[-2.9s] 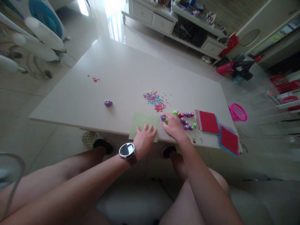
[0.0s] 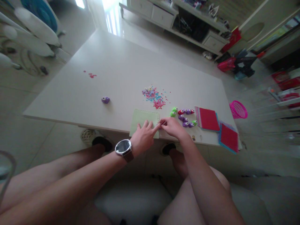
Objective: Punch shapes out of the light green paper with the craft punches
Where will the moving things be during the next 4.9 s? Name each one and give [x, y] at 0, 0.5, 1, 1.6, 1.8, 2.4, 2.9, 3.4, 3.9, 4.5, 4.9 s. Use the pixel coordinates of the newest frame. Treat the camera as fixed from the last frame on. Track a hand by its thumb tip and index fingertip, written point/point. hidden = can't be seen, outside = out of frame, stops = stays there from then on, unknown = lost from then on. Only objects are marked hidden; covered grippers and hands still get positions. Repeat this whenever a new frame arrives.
purple craft punch: [160, 126] [160, 126] [166, 123] [170, 123] [170, 124] [172, 125] [172, 125] [172, 125] [172, 125] hidden hidden
purple craft punch: [181, 117] [181, 117] [181, 117] hidden hidden hidden [182, 119] [182, 118] [178, 121] [163, 124] [160, 126]
left hand: [151, 137]/[160, 124] [151, 138]/[159, 126] [150, 135]/[154, 130] [150, 135]/[154, 131] [150, 135]/[154, 131] [150, 135]/[154, 132] [150, 133]/[153, 131] [148, 134]/[151, 130] [144, 134]/[150, 130] [149, 132]/[149, 131] [150, 133]/[149, 132]
right hand: [161, 126]/[158, 126] [160, 127]/[158, 123] [166, 125]/[164, 120] [174, 124]/[168, 122] [171, 124]/[166, 124] [173, 117]/[169, 112] [186, 123]/[180, 118] [182, 122]/[180, 116] [178, 123]/[175, 120] [165, 126]/[163, 124] [161, 129]/[160, 128]

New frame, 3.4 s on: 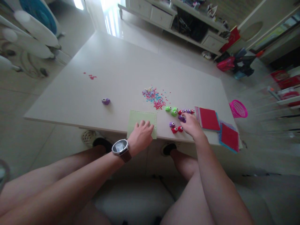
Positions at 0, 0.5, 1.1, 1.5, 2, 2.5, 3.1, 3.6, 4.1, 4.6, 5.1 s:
purple craft punch: [182, 118] [178, 121] [163, 125] [161, 127] [160, 126] [160, 129] [158, 129] [157, 129] [157, 129] [157, 129] [162, 123]
left hand: [148, 135]/[151, 131] [144, 135]/[150, 131] [150, 133]/[150, 131] [150, 134]/[150, 133] [150, 134]/[150, 133] [151, 139]/[151, 132] [149, 138]/[151, 132] [145, 138]/[152, 130] [144, 140]/[158, 128] [144, 137]/[156, 126] [147, 132]/[151, 129]
right hand: [183, 122]/[180, 116] [178, 123]/[175, 121] [165, 126]/[163, 124] [161, 129]/[160, 128] [160, 128]/[159, 128] [161, 131]/[158, 130] [158, 130]/[157, 130] [157, 128]/[157, 127] [157, 128]/[157, 126] [157, 128]/[157, 123] [164, 124]/[162, 123]

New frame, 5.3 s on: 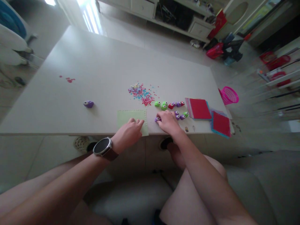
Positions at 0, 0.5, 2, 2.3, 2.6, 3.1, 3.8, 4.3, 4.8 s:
light green paper: [132, 122] [131, 124] [132, 125] [130, 124] [127, 121] [124, 119] stops
left hand: [139, 131]/[142, 127] [137, 134]/[142, 129] [160, 144]/[158, 146] [154, 141]/[148, 145] [152, 137]/[146, 143] [136, 131]/[139, 131] [127, 125]/[133, 119] [132, 127]/[136, 117] [132, 132]/[138, 118]
right hand: [158, 120]/[156, 118] [156, 120]/[149, 113] unknown

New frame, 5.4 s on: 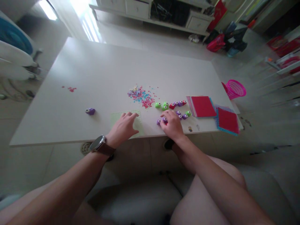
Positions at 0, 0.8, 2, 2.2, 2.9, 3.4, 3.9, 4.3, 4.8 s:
light green paper: [126, 124] [127, 124] [127, 125] [129, 125] [132, 125] stops
green craft punch: [188, 114] [188, 112] [154, 115] [145, 128] [152, 127] [151, 127] [151, 128] [149, 130] [147, 129]
left hand: [137, 130]/[139, 117] [137, 131]/[138, 119] [136, 137]/[138, 125] [135, 137]/[139, 127] [139, 135]/[142, 130] [140, 134]/[142, 131] [139, 134]/[142, 132] [142, 139]/[144, 130] [140, 139]/[144, 130]
right hand: [162, 120]/[160, 118] [185, 111]/[184, 110] [156, 119]/[153, 115] [148, 130]/[144, 128] [153, 129]/[151, 127] [151, 130]/[149, 127] [150, 129]/[149, 127] [151, 132]/[148, 130] [149, 129]/[149, 129]

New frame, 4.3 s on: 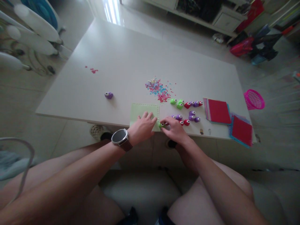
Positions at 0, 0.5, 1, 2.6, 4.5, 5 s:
green craft punch: [161, 124] [159, 123] [158, 123] [172, 120] [171, 119] [170, 118]
right hand: [162, 127]/[160, 125] [160, 123]/[161, 124] [158, 123]/[159, 123] [171, 122]/[167, 120] [143, 140]/[139, 125] [170, 119]/[167, 116]

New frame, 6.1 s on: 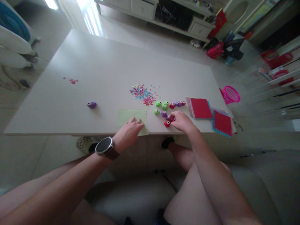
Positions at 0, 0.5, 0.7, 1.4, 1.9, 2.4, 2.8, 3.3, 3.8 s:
red craft punch: [167, 124] [162, 124] [157, 124] [153, 125] [154, 125] [153, 125] [152, 127] stops
right hand: [173, 122]/[169, 121] [163, 125]/[162, 125] [158, 125]/[156, 125] [153, 126]/[152, 126] [153, 127]/[152, 126] [153, 127]/[152, 127] [153, 128]/[151, 127] [155, 130]/[152, 129] [155, 131]/[152, 130]

